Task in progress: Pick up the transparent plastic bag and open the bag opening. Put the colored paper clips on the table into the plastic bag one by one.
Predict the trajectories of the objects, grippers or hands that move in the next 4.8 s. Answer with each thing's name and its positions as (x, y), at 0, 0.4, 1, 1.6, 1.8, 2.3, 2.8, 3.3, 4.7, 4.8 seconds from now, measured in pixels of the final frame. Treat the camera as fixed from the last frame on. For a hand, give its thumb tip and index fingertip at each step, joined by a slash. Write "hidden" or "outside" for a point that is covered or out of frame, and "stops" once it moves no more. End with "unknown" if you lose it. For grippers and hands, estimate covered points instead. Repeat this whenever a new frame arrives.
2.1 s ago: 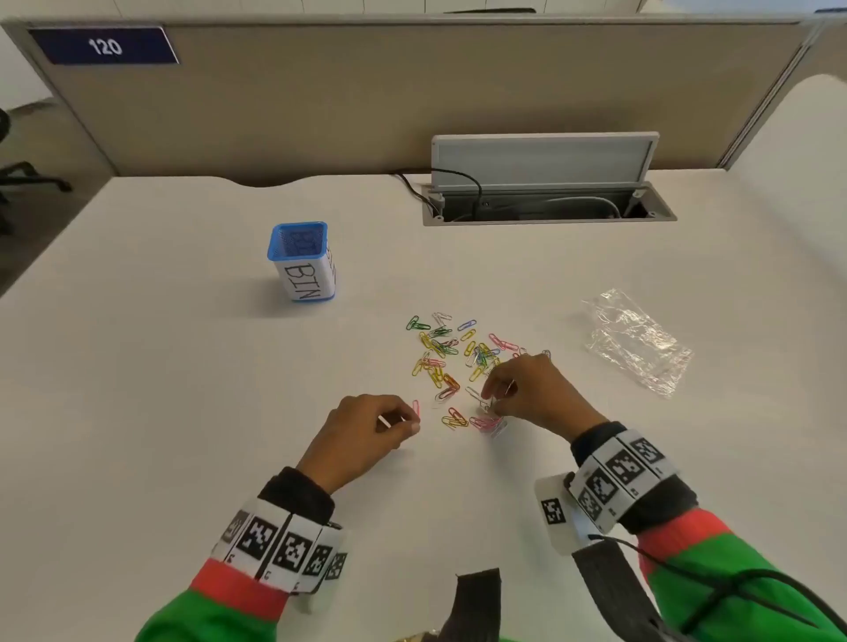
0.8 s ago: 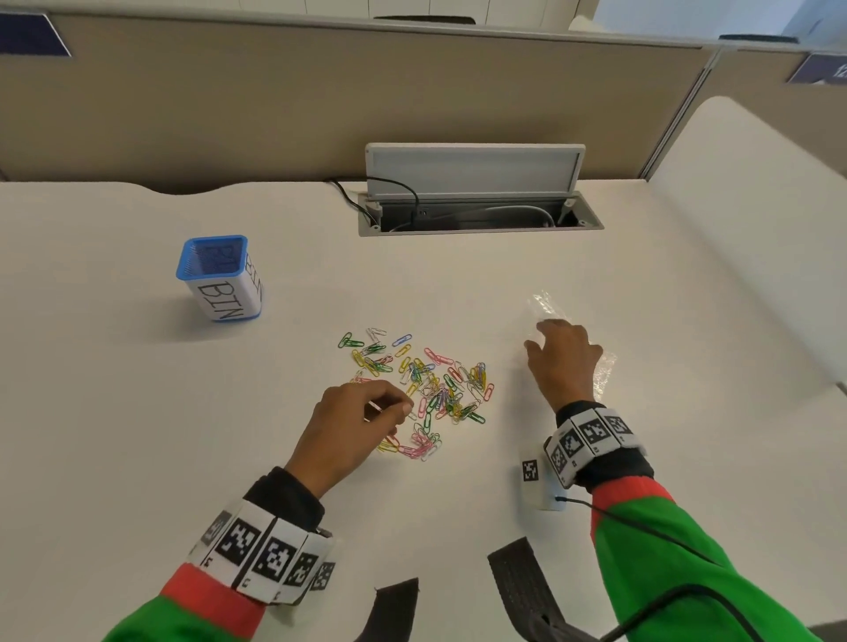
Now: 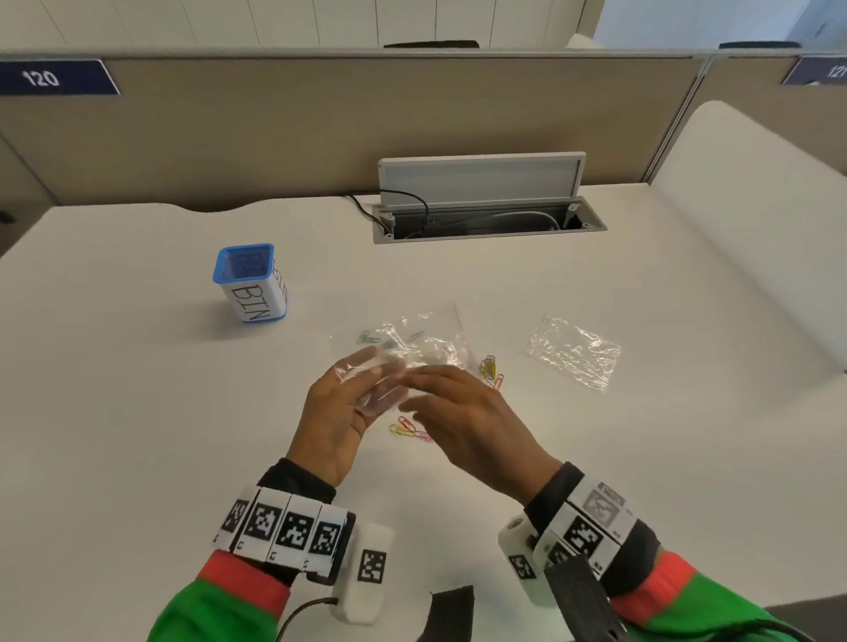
transparent plastic bag: (404, 349) (375, 389) (339, 423) (335, 411) (335, 410) (349, 428) (342, 440) (373, 435) (350, 369) (352, 370)
left hand: (379, 367)/(377, 345) (333, 402)/(341, 376) (355, 412)/(337, 399) (348, 401)/(343, 398) (340, 401)/(337, 399) (357, 400)/(354, 392) (330, 409)/(321, 405) (367, 413)/(364, 393) (361, 383)/(357, 369) (368, 385)/(360, 369)
right hand: (417, 411)/(408, 401) (431, 384)/(431, 368) (386, 409)/(391, 407) (373, 401)/(376, 402) (373, 398)/(378, 403) (371, 402)/(370, 406) (378, 408)/(385, 410) (383, 403)/(388, 408) (431, 405)/(422, 392) (439, 398)/(428, 400)

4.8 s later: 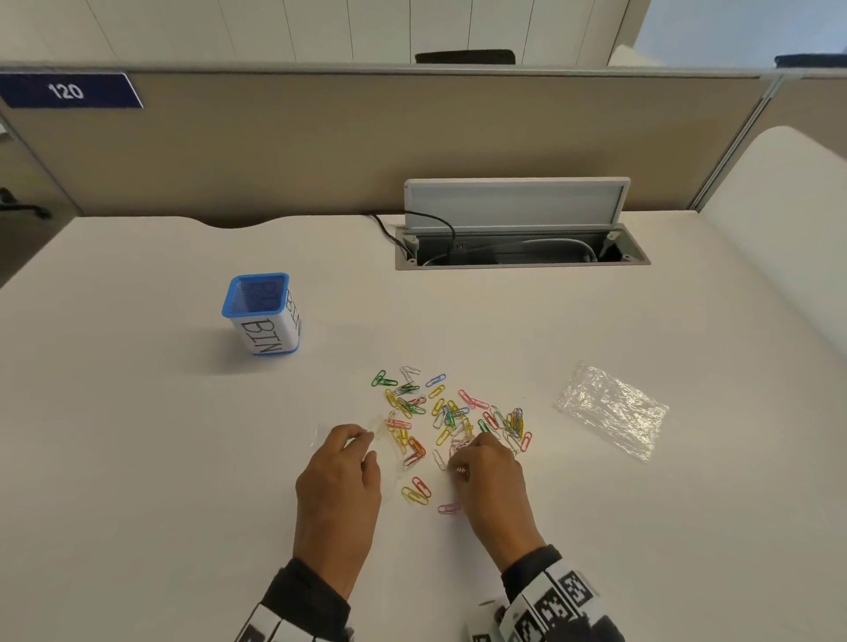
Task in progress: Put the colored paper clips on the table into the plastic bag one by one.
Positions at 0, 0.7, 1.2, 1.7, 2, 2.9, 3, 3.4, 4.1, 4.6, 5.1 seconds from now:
transparent plastic bag: (363, 447) (388, 472) (402, 477) (400, 475) (400, 479) (362, 482) (368, 483) (377, 489) (384, 489) (391, 499) (395, 501)
bunch of pink and green paper clips: hidden (464, 462) (421, 460) (414, 469) (414, 483) hidden hidden hidden hidden hidden hidden
red paper clip: (421, 487) (421, 487) hidden hidden hidden hidden hidden (411, 453) (396, 491) (406, 501) hidden
yellow paper clip: (414, 496) (414, 496) hidden hidden hidden hidden hidden (416, 458) (394, 497) (406, 507) (413, 505)
left hand: (380, 452)/(372, 429) (406, 475)/(397, 449) (417, 476)/(407, 449) (414, 471)/(401, 444) (413, 477)/(398, 447) (367, 466)/(365, 441) (373, 470)/(371, 447) (387, 475)/(386, 451) (392, 475)/(392, 451) (406, 485)/(403, 458) (411, 485)/(406, 456)
right hand: (458, 460)/(446, 461) (465, 443)/(467, 429) (422, 427)/(423, 412) (413, 448)/(414, 434) (418, 455)/(414, 444) (418, 488)/(421, 488) (424, 494)/(430, 494) (409, 467)/(414, 478) (482, 484)/(493, 479) (462, 479)/(459, 472) (484, 455)/(479, 448)

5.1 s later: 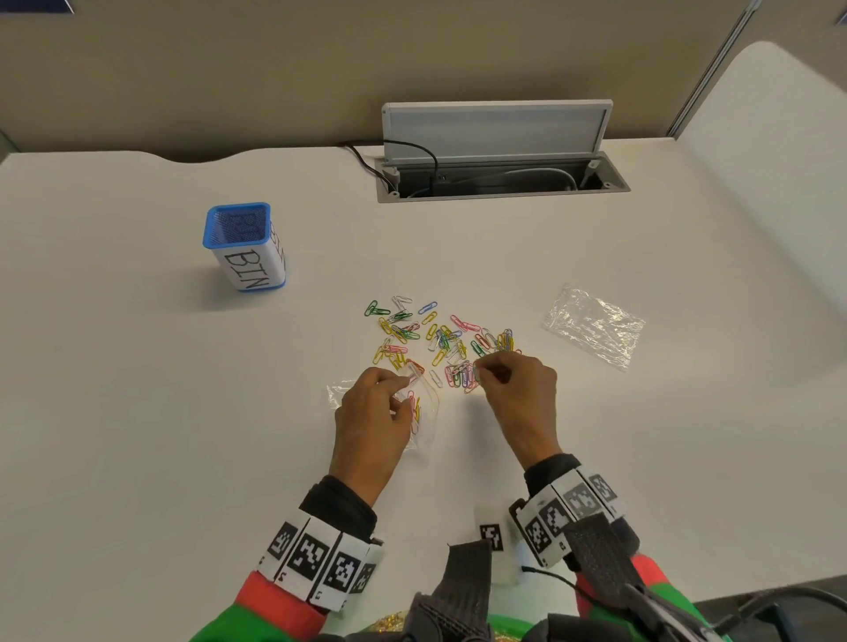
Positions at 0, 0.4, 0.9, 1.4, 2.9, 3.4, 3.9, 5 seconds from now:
transparent plastic bag: (400, 412) (401, 406) (406, 400) (402, 398) (412, 390) (413, 396) (405, 393) (406, 391)
left hand: (414, 396)/(407, 372) (415, 390)/(409, 368) (421, 388)/(414, 366) (421, 390)/(409, 365) (412, 376)/(411, 353) (420, 378)/(416, 353) (398, 377)/(396, 354) (404, 381)/(397, 354)
right hand: (480, 368)/(475, 363) (477, 377)/(481, 370) (478, 365)/(482, 358) (428, 390)/(430, 372) (471, 357)/(480, 339) (428, 372)/(427, 359) (479, 355)/(472, 349) (421, 365)/(415, 355)

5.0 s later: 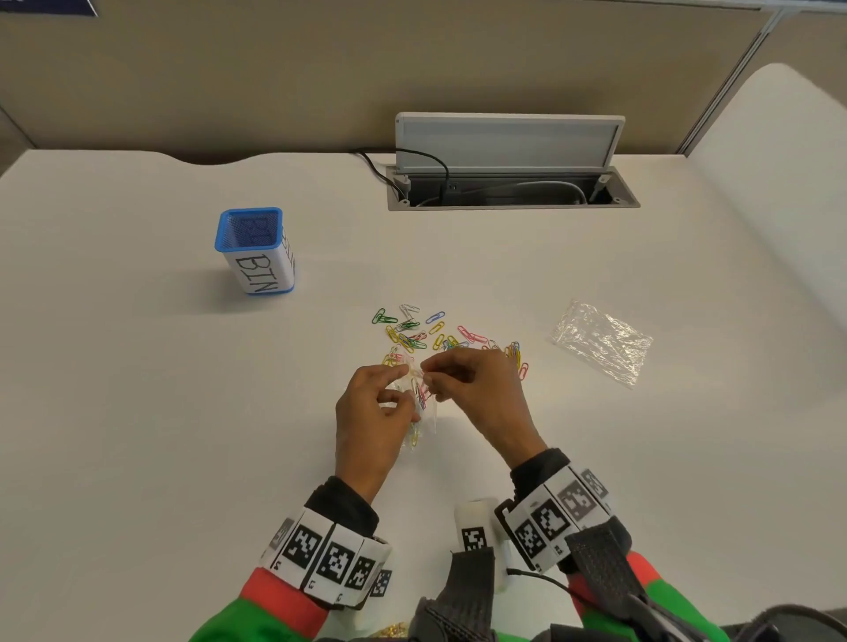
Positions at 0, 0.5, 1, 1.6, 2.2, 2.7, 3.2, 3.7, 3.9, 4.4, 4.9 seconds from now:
transparent plastic bag: (413, 402) (409, 405) (401, 404) (396, 404) (393, 402) (366, 404) (380, 404) (366, 409) (351, 410) stops
pink paper clip: hidden hidden hidden hidden hidden (382, 437) (382, 437) (382, 437) (388, 444) (394, 424) hidden
left hand: (411, 392)/(405, 364) (411, 391)/(405, 364) (397, 391)/(396, 365) (391, 388)/(387, 362) (388, 390)/(382, 362) (356, 388)/(354, 361) (373, 391)/(367, 365) (356, 392)/(352, 364) (338, 390)/(336, 363) (341, 389)/(338, 362) (350, 388)/(346, 362)
right hand: (429, 376)/(423, 366) (432, 382)/(429, 373) (459, 375)/(464, 381) (452, 402)/(455, 401) (409, 367)/(410, 367) (426, 387)/(424, 381) (427, 372)/(427, 370) (403, 378)/(402, 373) (399, 432)/(408, 411) (413, 420)/(412, 420) (406, 407)/(413, 408)

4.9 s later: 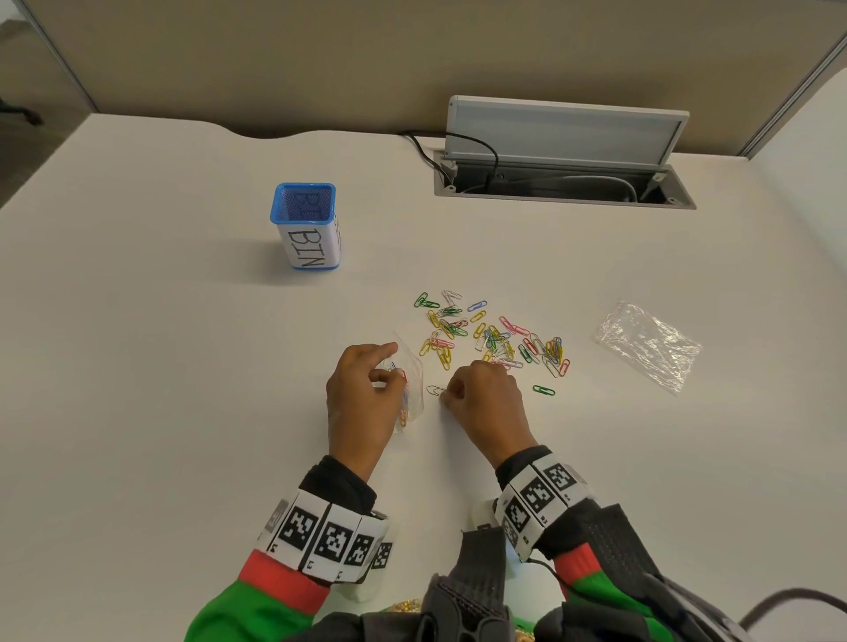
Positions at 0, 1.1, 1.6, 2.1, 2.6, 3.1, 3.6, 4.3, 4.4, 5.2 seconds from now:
transparent plastic bag: (401, 385) (415, 392) (425, 389) (429, 387) (427, 390) stops
green paper clip: (544, 389) (544, 389) (544, 389) (544, 389) (544, 389) (544, 389) (544, 389) (544, 389) (544, 389) (477, 386)
left hand: (396, 367)/(393, 341) (413, 376)/(409, 348) (415, 378)/(419, 350) (422, 375)/(424, 350) (422, 376)/(421, 350) (420, 378)/(422, 351) (420, 376)/(419, 351) (427, 379)/(424, 351) (425, 380)/(423, 351) (413, 378)/(418, 352)
right hand: (446, 392)/(452, 394) (430, 380)/(434, 380) (515, 360)/(504, 347) (494, 394)/(495, 392) (493, 377)/(491, 363) (468, 358)/(462, 348) (496, 384)/(486, 385) (442, 373)/(437, 368) (443, 370)/(438, 370) (483, 389)/(474, 382)

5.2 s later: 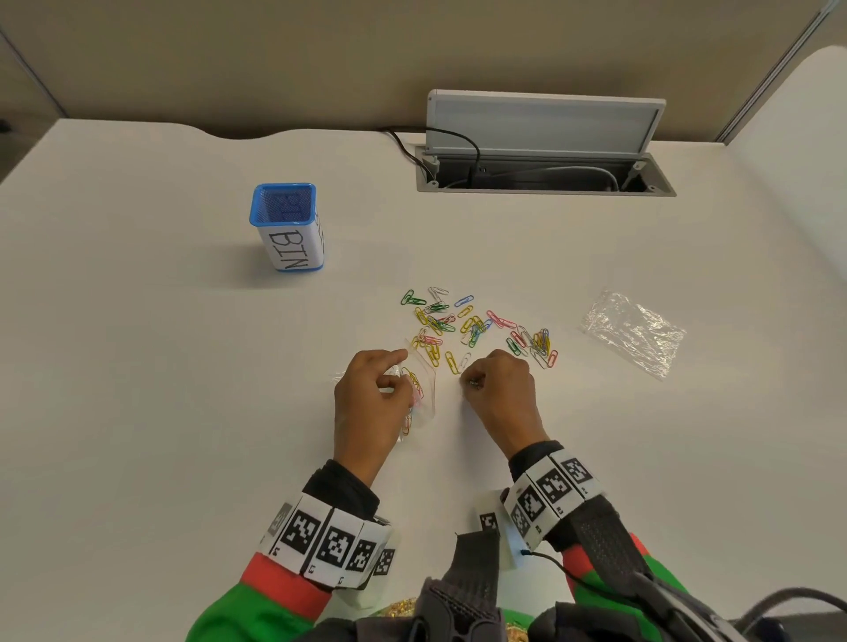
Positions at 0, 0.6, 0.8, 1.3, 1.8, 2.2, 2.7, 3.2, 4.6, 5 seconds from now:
transparent plastic bag: (413, 390) (414, 390) (415, 391) (422, 396) (423, 390) (416, 377) (410, 367) (393, 366) (442, 374) (449, 374)
green paper clip: (466, 381) (466, 378) (471, 379) (445, 359) (426, 375) hidden hidden hidden hidden hidden
left hand: (401, 376)/(405, 350) (404, 376)/(404, 349) (407, 377)/(406, 351) (418, 380)/(418, 352) (418, 375)/(415, 348) (395, 359)/(395, 341) (381, 358)/(390, 343) (383, 351)/(385, 328) (447, 369)/(438, 337) (453, 368)/(447, 336)
right hand: (472, 383)/(463, 377) (475, 385)/(475, 382) (475, 384)/(476, 380) (445, 365)/(440, 364) (443, 358)/(438, 346) (437, 364)/(437, 367) (440, 349)/(445, 363) (430, 356)/(445, 350) (487, 340)/(483, 334) (538, 340)/(542, 333)

